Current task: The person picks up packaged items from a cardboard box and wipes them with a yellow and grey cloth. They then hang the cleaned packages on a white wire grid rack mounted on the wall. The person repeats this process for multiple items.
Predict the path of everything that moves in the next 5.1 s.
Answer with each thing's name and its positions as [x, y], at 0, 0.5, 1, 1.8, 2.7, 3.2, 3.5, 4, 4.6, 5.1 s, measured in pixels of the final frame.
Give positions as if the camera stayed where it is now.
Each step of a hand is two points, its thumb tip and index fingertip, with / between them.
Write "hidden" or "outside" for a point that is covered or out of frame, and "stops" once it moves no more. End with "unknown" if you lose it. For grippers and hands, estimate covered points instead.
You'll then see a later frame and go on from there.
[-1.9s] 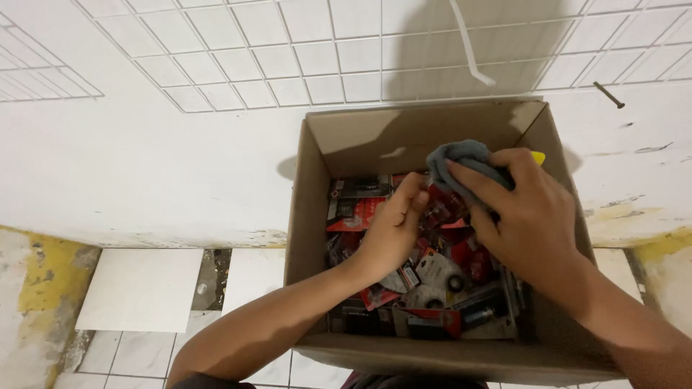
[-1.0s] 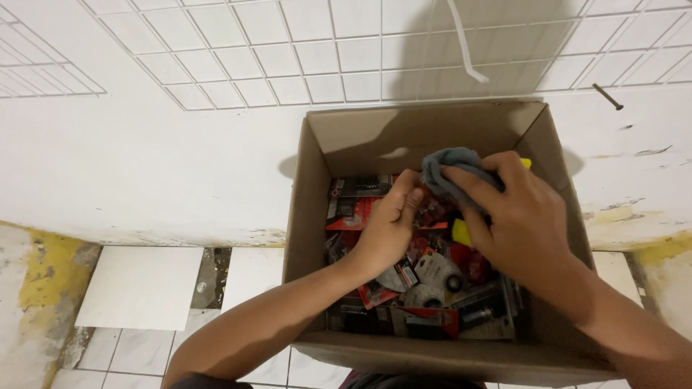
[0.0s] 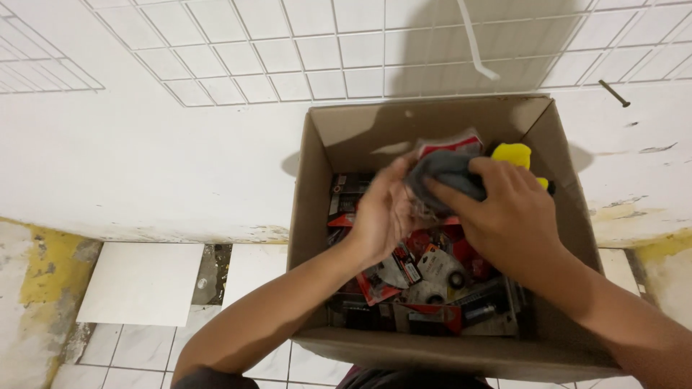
grey and yellow cloth: [470, 175] [460, 185] [460, 177] [474, 210] [448, 208] [440, 219] [475, 182] [449, 205] [467, 190] [480, 170]
red and clear blister pack of rollers: [443, 178] [437, 183] [434, 183] [419, 175] [410, 178] [413, 175] [417, 173] [415, 178] [414, 175] [437, 197]
left hand: [401, 160]/[441, 153] [410, 169]/[431, 159] [408, 172]/[425, 172] [382, 161]/[405, 167] [376, 167]/[391, 170] [373, 163]/[398, 168] [381, 166]/[403, 169] [378, 162]/[395, 159] [379, 164]/[396, 172] [410, 176]/[429, 190]
right hand: [461, 199]/[438, 180] [448, 224]/[424, 212] [451, 214]/[426, 200] [470, 208]/[471, 191] [439, 230]/[435, 209] [430, 245]/[417, 217] [469, 191]/[467, 174] [434, 223]/[439, 207] [465, 178]/[460, 160] [477, 159]/[475, 151]

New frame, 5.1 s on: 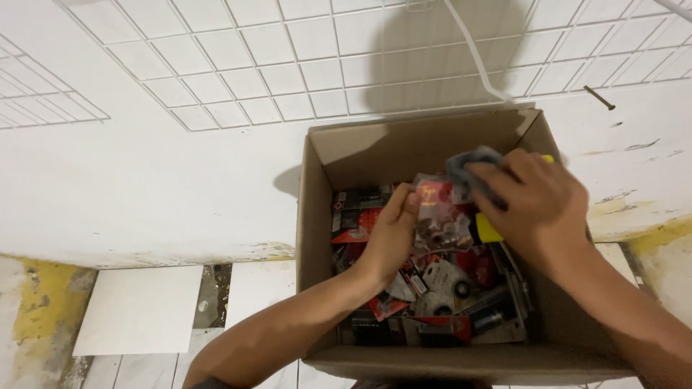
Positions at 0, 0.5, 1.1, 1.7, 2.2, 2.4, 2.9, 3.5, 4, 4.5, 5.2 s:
grey and yellow cloth: [484, 184] [473, 183] [457, 194] [480, 171] [457, 185] [473, 179] [477, 180] [487, 171] [428, 226] [439, 209] [437, 233]
red and clear blister pack of rollers: [443, 212] [435, 201] [435, 201] [443, 208] [439, 218] [442, 213] [443, 214] [431, 193] [416, 205] [415, 211] [421, 212]
left hand: [416, 193]/[434, 205] [407, 189]/[422, 199] [408, 191]/[423, 199] [414, 190]/[429, 195] [422, 195]/[442, 185] [416, 194]/[429, 203] [416, 194]/[432, 199] [390, 179]/[414, 171] [373, 163]/[418, 155] [376, 161]/[439, 164] [400, 171]/[439, 177]
right hand: [480, 173]/[478, 165] [472, 206]/[440, 202] [453, 227]/[429, 213] [479, 180]/[466, 160] [452, 195]/[444, 183] [472, 181]/[462, 167] [468, 179]/[462, 166] [472, 175]/[472, 142] [412, 259]/[407, 225] [433, 234]/[417, 217] [425, 265]/[415, 254]

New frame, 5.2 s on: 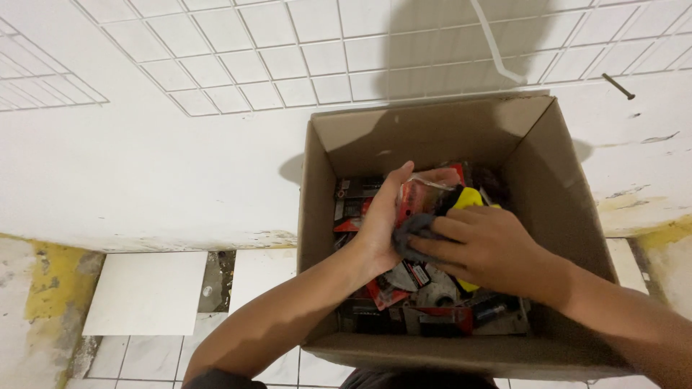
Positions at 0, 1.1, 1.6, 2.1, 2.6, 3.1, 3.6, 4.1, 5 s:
grey and yellow cloth: [441, 223] [444, 224] [450, 221] [468, 192] [471, 189] [462, 214] [454, 194] [458, 195] [464, 196]
red and clear blister pack of rollers: [426, 201] [426, 207] [423, 200] [421, 203] [419, 199] [412, 191] [425, 204] [425, 204] [420, 195]
left hand: [406, 159]/[445, 167] [405, 163]/[444, 166] [389, 153]/[431, 151] [393, 155]/[445, 156] [385, 150]/[438, 149] [373, 149]/[425, 144] [393, 153]/[450, 162] [388, 145]/[449, 157] [386, 146]/[442, 150]
right hand: [428, 255]/[419, 243] [433, 246]/[428, 229] [435, 236]/[428, 224] [460, 192]/[446, 176] [463, 201]/[452, 182] [460, 228]/[441, 210] [453, 208]/[440, 192] [445, 207]/[445, 190] [459, 202]/[457, 186]

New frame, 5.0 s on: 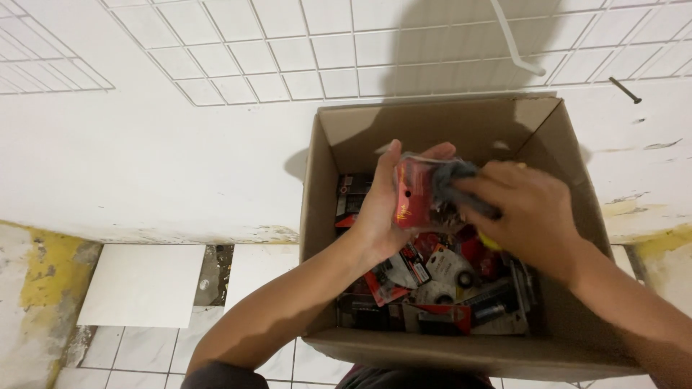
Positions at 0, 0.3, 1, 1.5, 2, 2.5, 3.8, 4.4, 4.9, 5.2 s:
grey and yellow cloth: [471, 194] [473, 195] [442, 220] [432, 242] [445, 225] [501, 168] [478, 171] [467, 183] [487, 185] [460, 201]
red and clear blister pack of rollers: [427, 192] [429, 196] [429, 195] [424, 176] [418, 184] [442, 162] [451, 187] [457, 191] [435, 155] [422, 151]
left hand: [395, 141]/[451, 147] [403, 145]/[458, 151] [408, 150]/[454, 157] [379, 144]/[432, 127] [369, 148]/[424, 147] [418, 169]/[421, 169] [434, 187]/[448, 175] [443, 197]/[455, 166] [409, 167]/[418, 157] [389, 159]/[399, 153]
right hand: [465, 200]/[464, 184] [462, 188]/[460, 170] [428, 248]/[418, 237] [422, 257]/[411, 231] [427, 238]/[432, 207] [492, 152]/[510, 150] [478, 162]/[475, 149] [456, 197]/[448, 174] [483, 168]/[492, 157] [437, 214]/[441, 192]

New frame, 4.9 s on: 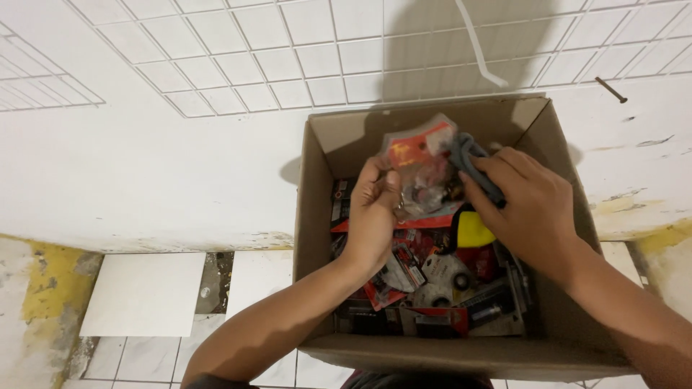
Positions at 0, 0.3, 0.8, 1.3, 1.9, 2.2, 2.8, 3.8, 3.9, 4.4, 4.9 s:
grey and yellow cloth: [474, 192] [448, 209] [441, 211] [436, 213] [472, 193] [470, 202] [474, 188] [451, 190] [455, 185] [478, 175] [492, 168]
red and clear blister pack of rollers: [422, 164] [410, 160] [415, 159] [415, 156] [415, 175] [407, 167] [425, 178] [435, 202] [438, 204] [444, 189] [446, 182]
left hand: [397, 176]/[406, 166] [378, 168]/[387, 162] [383, 163]/[393, 159] [384, 167]/[391, 166] [383, 171]/[393, 173] [373, 166]/[386, 158] [393, 174]/[408, 167] [426, 203]/[437, 171] [425, 198]/[436, 172] [422, 193]/[430, 188] [419, 184]/[427, 179]
right hand: [470, 176]/[478, 164] [427, 222]/[430, 200] [417, 231]/[417, 221] [422, 232]/[425, 213] [472, 179]/[470, 158] [467, 194]/[462, 180] [469, 180]/[468, 166] [442, 205]/[426, 183] [449, 181]/[443, 173] [479, 163]/[480, 154] [492, 163]/[493, 144]

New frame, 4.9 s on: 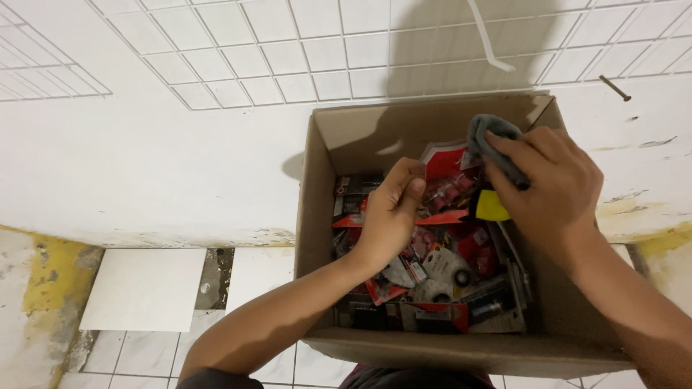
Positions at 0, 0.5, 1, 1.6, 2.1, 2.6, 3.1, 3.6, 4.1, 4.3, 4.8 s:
grey and yellow cloth: [497, 162] [486, 177] [461, 191] [485, 177] [463, 225] [450, 278] stops
red and clear blister pack of rollers: [449, 178] [455, 197] [449, 190] [454, 164] [412, 158] [445, 163] [570, 158] outside outside outside outside
left hand: [421, 180]/[430, 175] [432, 194]/[442, 186] [423, 214]/[446, 174] [421, 183]/[431, 178] [382, 166]/[403, 154] [408, 168]/[412, 145] [507, 201]/[551, 142] outside outside outside outside
right hand: [495, 160]/[496, 140] [476, 175]/[480, 163] [450, 216]/[436, 189] [467, 208]/[444, 197] [456, 204]/[456, 185] [488, 186]/[481, 172] [608, 183]/[598, 129] outside outside outside outside

